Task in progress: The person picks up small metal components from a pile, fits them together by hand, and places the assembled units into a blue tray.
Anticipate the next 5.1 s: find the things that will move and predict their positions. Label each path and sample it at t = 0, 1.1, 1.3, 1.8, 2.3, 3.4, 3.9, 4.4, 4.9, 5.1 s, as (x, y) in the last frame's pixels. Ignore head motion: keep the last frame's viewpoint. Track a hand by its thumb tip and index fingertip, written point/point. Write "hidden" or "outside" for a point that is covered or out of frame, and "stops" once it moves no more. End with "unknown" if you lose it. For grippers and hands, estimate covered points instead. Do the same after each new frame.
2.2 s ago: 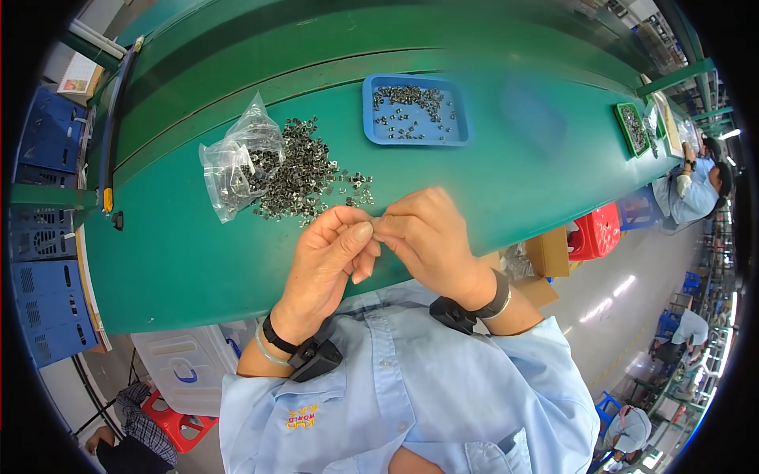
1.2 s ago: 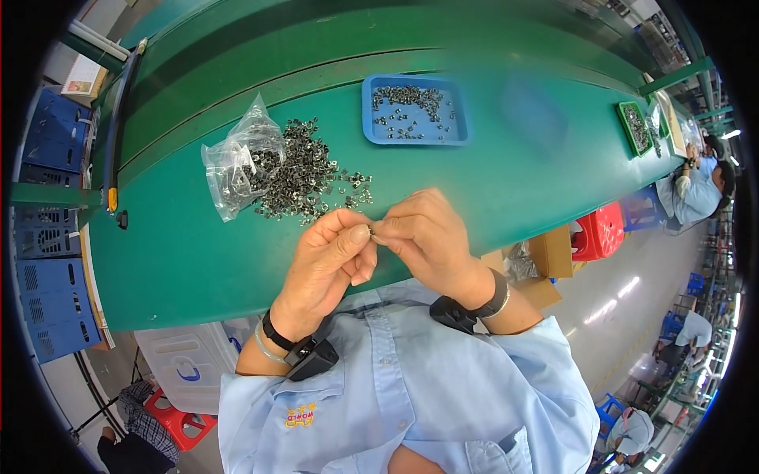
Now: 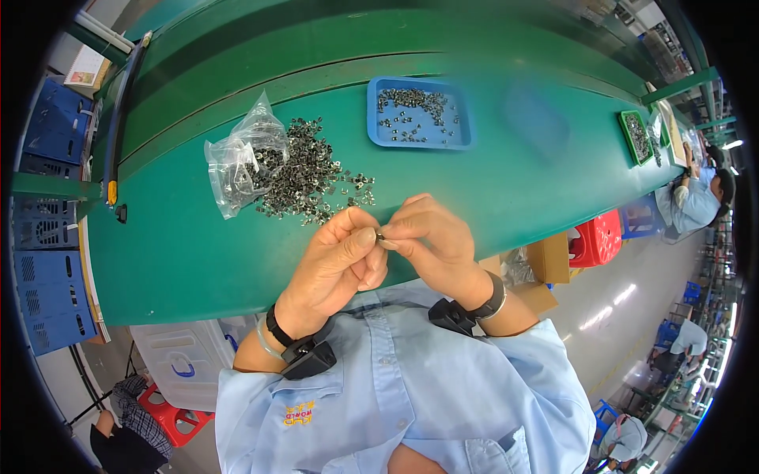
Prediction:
small metal clip: (379, 236) (380, 230) (382, 231) (414, 150) hidden hidden hidden hidden hidden hidden
small metal clip: hidden hidden hidden hidden (371, 180) (376, 219) (373, 219) (377, 227) (381, 219) (383, 222)
left hand: (363, 227)/(372, 238) (366, 227)/(375, 231) (370, 229)/(376, 230) (355, 217)/(367, 213) (330, 218)/(340, 215) (361, 212)/(378, 223) (360, 211)/(382, 219) (366, 219)/(375, 227) (371, 212)/(379, 223) (372, 215)/(381, 224)
right hand: (387, 242)/(388, 233) (387, 237)/(392, 229) (387, 237)/(392, 229) (419, 162)/(421, 151) (384, 186)/(382, 173) (386, 230)/(387, 217) (385, 226)/(387, 215) (386, 232)/(387, 222) (391, 227)/(393, 217) (391, 230)/(394, 218)

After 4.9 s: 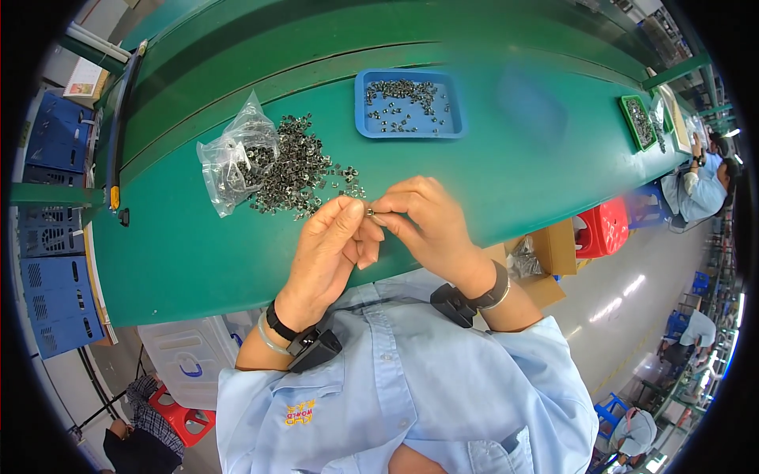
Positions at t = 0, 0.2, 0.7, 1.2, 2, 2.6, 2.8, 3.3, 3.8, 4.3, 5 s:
small metal clip: hidden hidden hidden hidden hidden hidden (363, 195) (365, 217) (371, 214) (362, 212) (365, 223)
left hand: (357, 204)/(367, 214) (357, 206)/(368, 216) (359, 211)/(365, 219) (354, 221)/(363, 227) (358, 213)/(366, 229) (313, 209)/(326, 204) (314, 212)/(327, 208) (351, 213)/(362, 214) (359, 216)/(367, 216) (351, 214)/(362, 212) (350, 220)/(362, 222)
right hand: (380, 219)/(381, 208) (380, 221)/(382, 209) (378, 222)/(380, 212) (377, 232)/(379, 221) (380, 230)/(384, 221) (404, 134)/(408, 127) (376, 198)/(379, 186) (373, 221)/(372, 208) (377, 220)/(375, 207) (377, 216)/(371, 204) (376, 224)/(377, 215)

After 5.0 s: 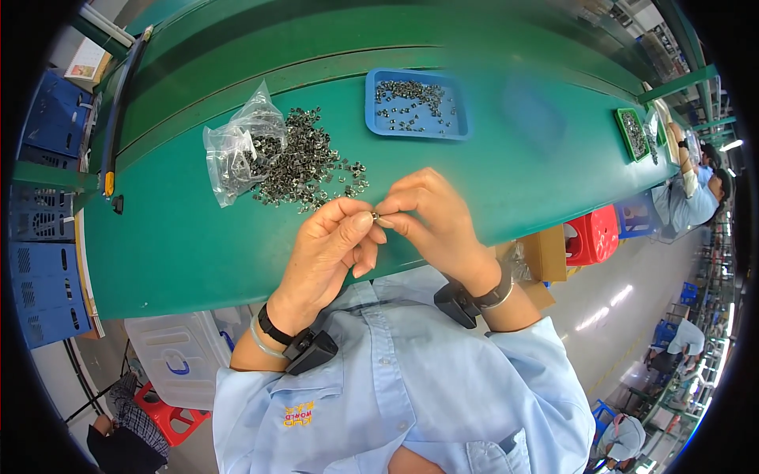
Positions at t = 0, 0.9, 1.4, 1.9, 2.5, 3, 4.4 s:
left hand: (361, 212)/(372, 216) (367, 208)/(369, 215) (366, 207)/(369, 216) (367, 210)/(373, 216) (368, 215)/(368, 222) (366, 208)/(373, 216) (345, 212)/(354, 214)
right hand: (385, 219)/(387, 209) (384, 218)/(386, 210) (382, 222)/(386, 214) (385, 219)/(392, 210) (384, 228)/(387, 223) (385, 219)/(388, 212) (372, 218)/(367, 205)

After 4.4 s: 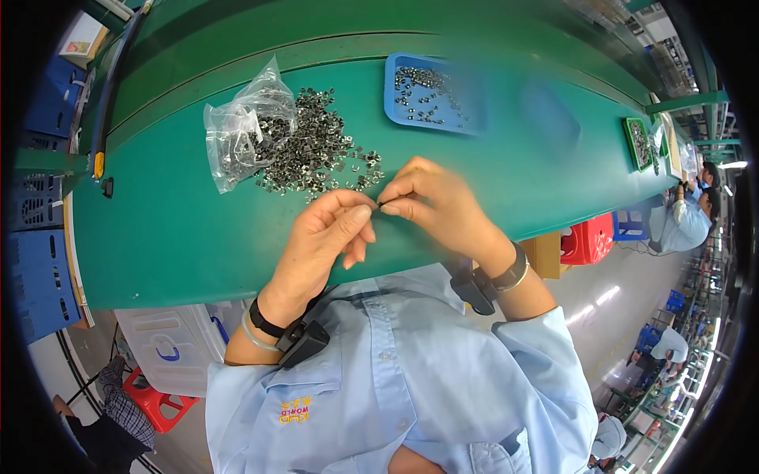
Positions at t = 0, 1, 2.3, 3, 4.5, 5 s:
small metal clip: (379, 205) (389, 215) (390, 217) (393, 209) (374, 202) (378, 203)
left hand: (360, 205)/(368, 207) (378, 206)/(385, 211) (377, 207)/(385, 212) (378, 203)/(390, 201) (362, 202)/(374, 194) (370, 212)/(371, 199)
right hand: (387, 213)/(383, 199) (397, 222)/(396, 208) (396, 224)/(399, 214) (397, 216)/(401, 207) (383, 210)/(382, 195) (390, 212)/(392, 199)

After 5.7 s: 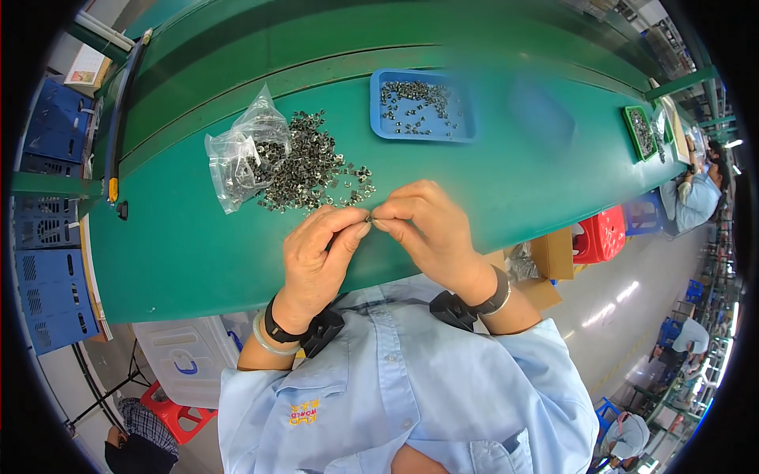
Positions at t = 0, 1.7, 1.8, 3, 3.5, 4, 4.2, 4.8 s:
small metal clip: hidden hidden hidden hidden hidden (407, 212) (401, 231) (391, 248)
left hand: (365, 227)/(363, 218) (329, 217)/(343, 214) (328, 217)/(342, 215) (352, 235)/(355, 198) (358, 237)/(362, 201) (378, 240)/(383, 224) (389, 232)/(405, 230) (377, 246)/(392, 247)
right hand: (382, 225)/(382, 213) (410, 194)/(396, 183) (411, 196)/(396, 185) (395, 188)/(382, 176) (432, 184)/(426, 172) (415, 219)/(415, 203) (412, 235)/(411, 223) (399, 252)/(403, 241)

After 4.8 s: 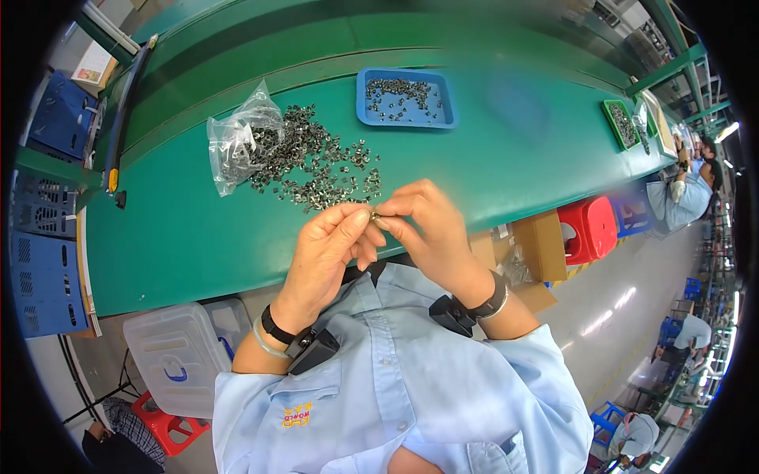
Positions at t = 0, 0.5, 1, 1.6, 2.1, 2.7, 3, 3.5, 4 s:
small metal clip: (375, 217) (347, 231) (307, 219) (314, 207) (343, 206) (391, 139) hidden hidden hidden
small metal clip: hidden hidden hidden hidden hidden hidden hidden (372, 176) (352, 202)
left hand: (361, 212)/(376, 217) (335, 232)/(343, 235) (298, 217)/(302, 223) (293, 207)/(306, 211) (327, 202)/(339, 207) (326, 192)/(339, 196) (312, 201)/(324, 204) (334, 191)/(348, 197) (335, 198)/(352, 209)
right hand: (383, 222)/(386, 209) (358, 235)/(357, 226) (314, 230)/(313, 219) (326, 218)/(324, 204) (351, 216)/(352, 205) (395, 147)/(397, 137) (411, 124)/(415, 114) (380, 176)/(377, 168) (358, 208)/(355, 194)

